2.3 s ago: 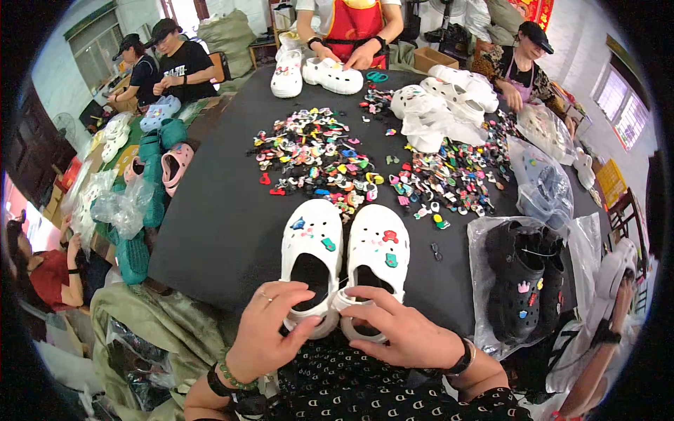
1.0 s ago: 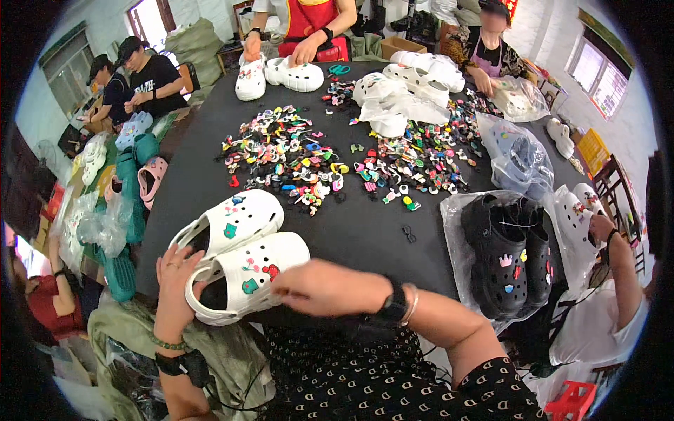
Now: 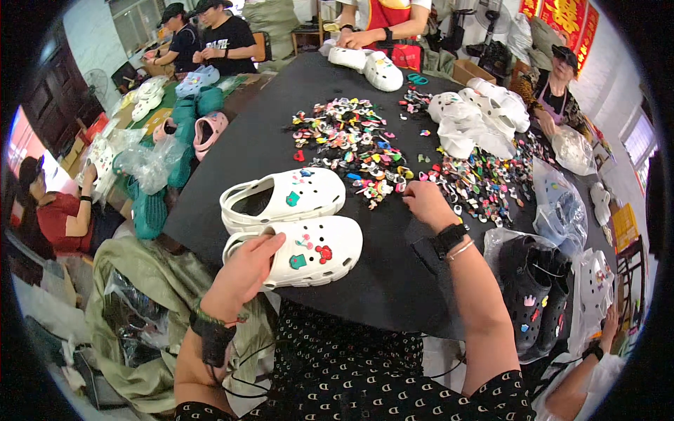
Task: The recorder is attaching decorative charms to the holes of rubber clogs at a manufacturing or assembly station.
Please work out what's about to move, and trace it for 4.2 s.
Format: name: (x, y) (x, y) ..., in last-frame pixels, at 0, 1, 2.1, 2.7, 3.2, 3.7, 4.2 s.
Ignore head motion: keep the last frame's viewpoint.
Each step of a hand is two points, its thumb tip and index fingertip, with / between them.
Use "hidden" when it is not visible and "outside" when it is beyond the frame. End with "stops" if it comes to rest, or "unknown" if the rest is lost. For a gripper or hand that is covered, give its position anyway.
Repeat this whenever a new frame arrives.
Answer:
white clog with red and green charms: (300, 252) (302, 258) (304, 259) (302, 262) (301, 264) (302, 262) (298, 268)
orange basketball charm: (403, 194) (325, 233) (328, 239) (331, 246) (328, 254) (333, 251) (338, 267)
left hand: (280, 234)/(288, 235) (304, 246)/(313, 240) (304, 252)/(313, 248) (305, 267)/(314, 255) (306, 274)/(312, 258) (316, 266)/(323, 250) (322, 274)/(326, 251)
right hand: (403, 202)/(407, 196) (330, 237)/(329, 228) (332, 243)/(334, 226) (333, 243)/(331, 228) (331, 255)/(318, 228) (334, 252)/(328, 226) (342, 267)/(331, 233)

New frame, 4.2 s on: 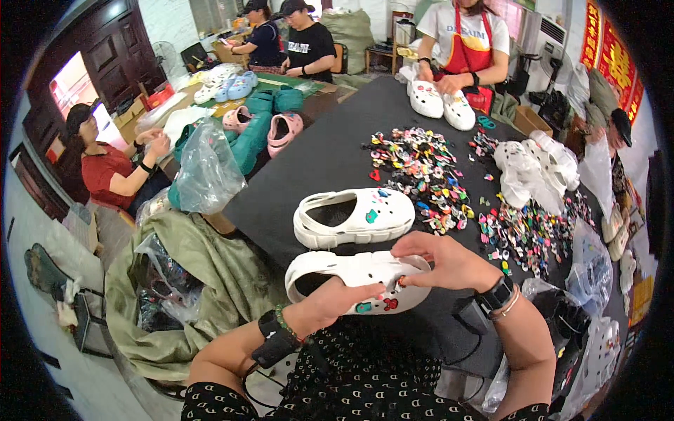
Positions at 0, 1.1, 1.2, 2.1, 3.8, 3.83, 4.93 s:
orange basketball charm: (399, 284) (378, 287) (380, 291) (393, 280) (398, 279) (398, 280) (401, 289)
left hand: (382, 288)/(388, 268) (371, 279)/(380, 265) (372, 280)/(381, 268) (382, 291)/(388, 267) (387, 287)/(391, 268) (387, 287)/(391, 269) (393, 303)/(396, 278)
right hand: (403, 285)/(398, 252) (394, 303)/(383, 281) (390, 301)/(383, 283) (398, 280)/(403, 258) (401, 285)/(401, 269) (401, 284)/(400, 266) (407, 289)/(404, 265)

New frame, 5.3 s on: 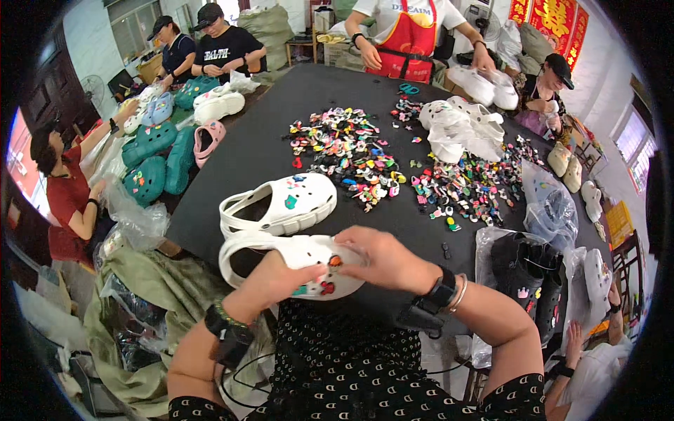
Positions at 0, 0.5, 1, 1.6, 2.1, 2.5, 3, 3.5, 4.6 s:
white clog with red and green charms: (298, 265) (240, 252) (280, 269) (304, 263) stops
orange basketball charm: (335, 262) (262, 249) (293, 264) (334, 247) stops
small dark-edged charm: hidden hidden (375, 202) (357, 199) (307, 199) (296, 198) (296, 198) (299, 203) (298, 193)
left hand: (324, 269)/(325, 252) (242, 255)/(233, 249) (277, 265)/(275, 256) (270, 184)/(248, 179) (289, 196)/(269, 201) (287, 205)/(273, 209) (285, 210)/(280, 210) (289, 212)/(274, 219) (227, 268)/(236, 229)
right hand: (343, 272)/(337, 241) (364, 237)/(365, 228) (378, 214)/(380, 205) (364, 203)/(361, 199) (315, 201)/(309, 196) (303, 198)/(301, 196) (305, 198)/(307, 192) (305, 204)/(302, 175) (399, 274)/(398, 251)

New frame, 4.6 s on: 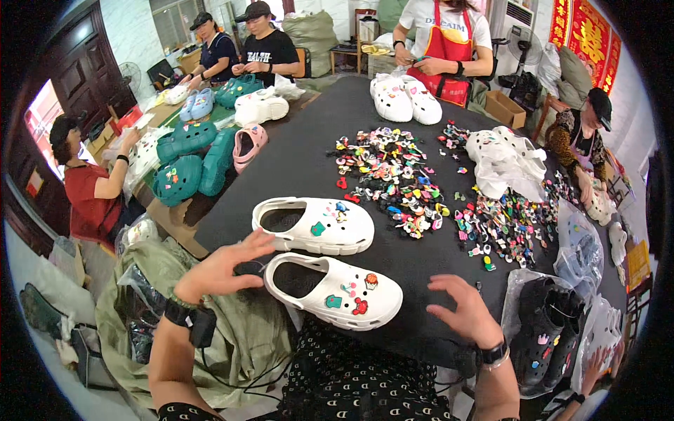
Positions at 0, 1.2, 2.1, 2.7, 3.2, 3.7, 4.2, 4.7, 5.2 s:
white clog with red and green charms: (337, 292) (335, 292) (211, 93) (209, 172) stops
white clog with blue and green charms: (314, 225) (312, 226) (194, 96) hidden hidden hidden hidden hidden hidden
black clog with pink ring charm: (566, 335) (566, 335) (566, 335) (566, 335) (566, 335) (573, 327) (564, 337) (568, 325) (585, 282)
clear plastic bag: (514, 305) (514, 305) (514, 305) (514, 305) (514, 305) (514, 305) (514, 305) (537, 315) (524, 325)
left hand: (258, 286)/(272, 247) (283, 261)/(274, 241) (196, 115)/(182, 122) (265, 222)/(258, 201) (326, 280)/(323, 262) (323, 278)/(322, 263) (440, 342)/(457, 333) (482, 343)/(487, 339) (495, 343)/(493, 341)
right hand: (431, 310)/(434, 288) (429, 316)/(432, 306) (433, 311)/(435, 303) (432, 317)/(435, 308) (459, 332)/(467, 314) (535, 344)/(555, 313) (531, 349)/(548, 327) (536, 359)/(557, 342) (561, 357)/(588, 338)

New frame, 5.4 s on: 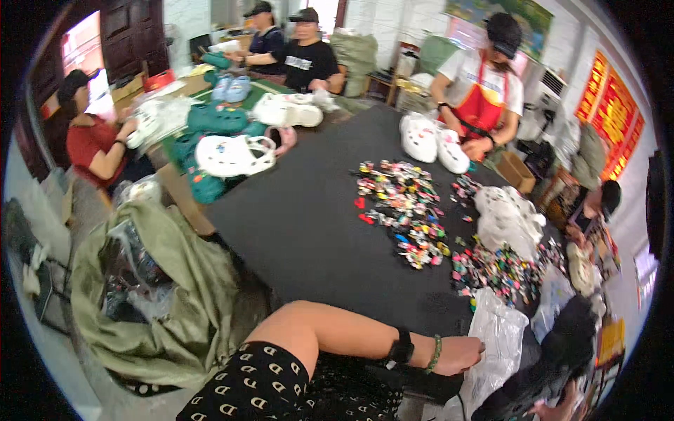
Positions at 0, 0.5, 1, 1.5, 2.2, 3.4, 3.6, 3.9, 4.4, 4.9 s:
black clog with crown and flip-flop charms: (523, 384) (497, 332) (421, 327) (393, 329) (377, 313) (359, 313) (362, 313) (365, 310) stops
black clog with pink ring charm: (569, 337) (517, 293) (438, 294) (420, 298) (392, 270) (399, 267) stops
clear plastic bag: (495, 347) (367, 193) (251, 108) (188, 70) hidden hidden hidden hidden hidden hidden
small white and black charm: hidden hidden hidden hidden hidden hidden hidden (459, 296) (456, 294) (420, 317)
left hand: (463, 370)/(462, 364) (318, 188)/(307, 195) (202, 89)/(203, 94) (223, 102)/(203, 86) (304, 200)/(315, 185) (373, 297)/(352, 300) (377, 300)/(369, 305) (381, 296)/(377, 302) (382, 297)/(367, 306) (388, 299)/(368, 308)
right hand: (538, 405)/(563, 384) (500, 378)/(524, 342) (441, 362)/(443, 332) (424, 363)/(425, 334) (405, 324)/(400, 303) (401, 349)/(419, 332) (407, 351)/(419, 337) (452, 305)/(465, 298) (454, 297)/(459, 295) (425, 319)/(425, 311)

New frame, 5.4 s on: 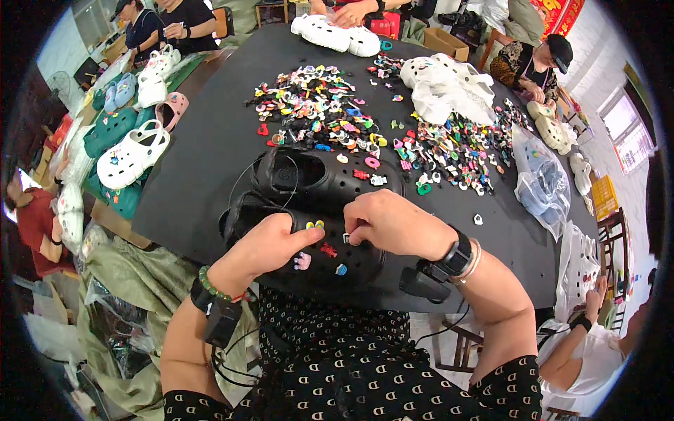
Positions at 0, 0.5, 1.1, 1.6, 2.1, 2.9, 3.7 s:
black clog with crown and flip-flop charms: (311, 253) (310, 256) (309, 257) (306, 260) (307, 266) stops
small white and black charm: (347, 238) (344, 247) (338, 251) (344, 255) (344, 262) (336, 261) (338, 269)
left hand: (321, 233)/(313, 245) (318, 246)/(309, 255) (317, 252)/(311, 258) (314, 254)/(319, 254) (312, 265)/(316, 260) (310, 273)/(314, 262) (308, 277)/(312, 266)
right hand: (355, 239)/(356, 230) (350, 248)/(346, 219) (348, 245)/(347, 216) (352, 255)/(354, 248) (351, 259)/(342, 225) (342, 261)/(330, 228) (343, 277)/(331, 231)

